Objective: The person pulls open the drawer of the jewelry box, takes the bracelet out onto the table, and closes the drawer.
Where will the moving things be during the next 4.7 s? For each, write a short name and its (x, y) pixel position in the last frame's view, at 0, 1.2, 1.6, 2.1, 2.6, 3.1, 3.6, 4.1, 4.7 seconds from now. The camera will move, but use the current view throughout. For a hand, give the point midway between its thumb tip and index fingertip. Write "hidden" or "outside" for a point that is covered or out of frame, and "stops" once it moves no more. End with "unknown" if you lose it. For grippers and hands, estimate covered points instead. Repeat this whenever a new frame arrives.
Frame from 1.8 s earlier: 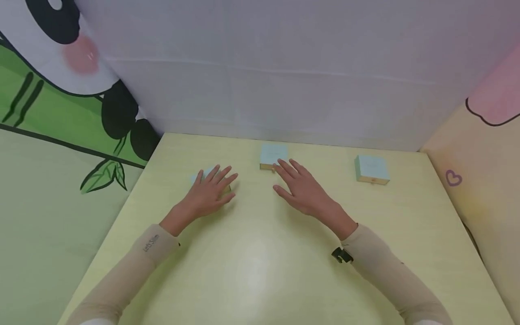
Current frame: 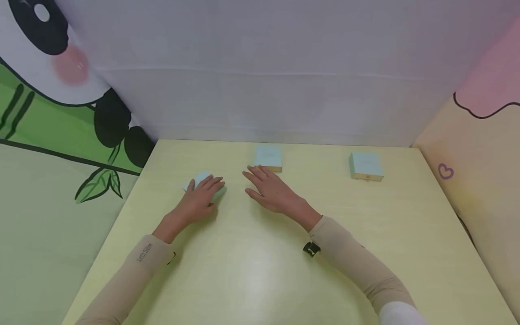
left hand: (212, 192) (214, 190) (214, 193) (210, 182) (207, 187) (210, 179) (206, 179) (209, 182) (209, 185)

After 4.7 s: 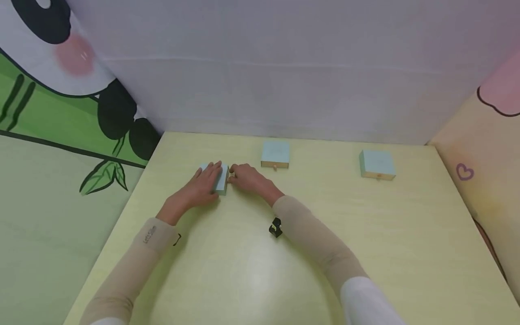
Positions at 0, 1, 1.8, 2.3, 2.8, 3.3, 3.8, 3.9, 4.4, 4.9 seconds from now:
right hand: (222, 176) (222, 179) (235, 179) (241, 179) (245, 179) (240, 172) (218, 177) (218, 178) (220, 181) (221, 182)

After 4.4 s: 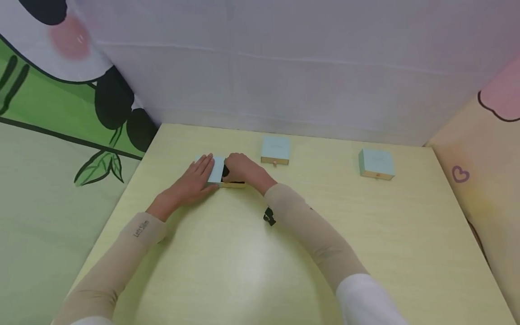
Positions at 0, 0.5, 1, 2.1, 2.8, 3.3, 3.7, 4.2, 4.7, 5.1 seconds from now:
silver bangle bracelet: hidden (231, 172) (226, 191) (226, 201) stops
right hand: (220, 177) (221, 177) (216, 192) (213, 203) (233, 174) (243, 174) (241, 173) (231, 172) (220, 172) (215, 171)

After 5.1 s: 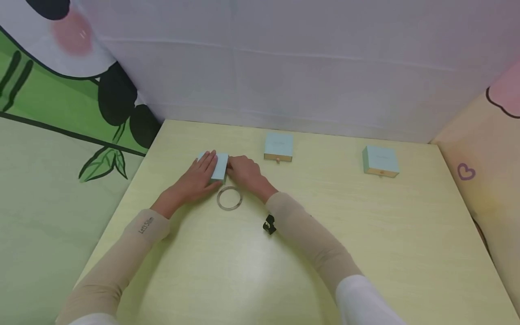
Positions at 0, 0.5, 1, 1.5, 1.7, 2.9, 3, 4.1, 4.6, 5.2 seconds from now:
light blue jewelry box: (214, 168) (214, 168) (214, 168) (214, 169) (214, 169) (218, 164) (220, 164) (219, 162) (212, 154) (213, 155)
silver bangle bracelet: (229, 198) (229, 198) (229, 198) (229, 198) (229, 198) (229, 198) (229, 198) (222, 186) (215, 177) (213, 179)
right hand: (218, 168) (231, 165) (242, 166) (253, 170) (256, 172) (257, 173) (257, 173) (261, 173) (265, 171) (269, 168)

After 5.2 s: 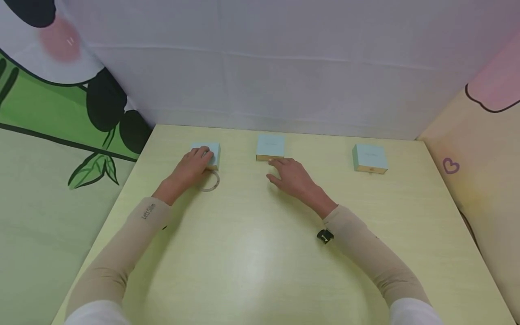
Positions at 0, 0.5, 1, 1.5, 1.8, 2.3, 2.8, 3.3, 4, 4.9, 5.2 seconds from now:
left hand: (205, 164) (205, 164) (224, 158) (255, 154) (266, 149) (275, 145) (279, 149) (276, 152) (264, 159) (270, 151) (267, 150)
right hand: (261, 168) (265, 168) (275, 168) (284, 165) stops

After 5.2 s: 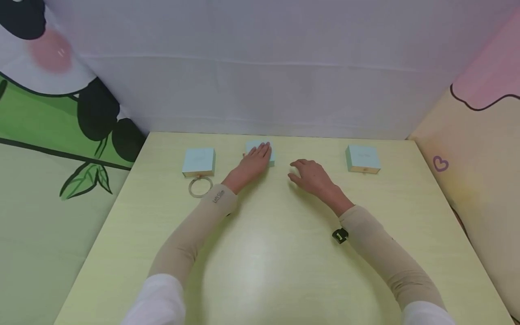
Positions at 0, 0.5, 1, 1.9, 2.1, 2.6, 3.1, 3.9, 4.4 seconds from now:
left hand: (260, 154) (263, 157) (267, 153) (262, 157) (262, 157) (262, 158) (259, 159) (266, 154) (269, 147)

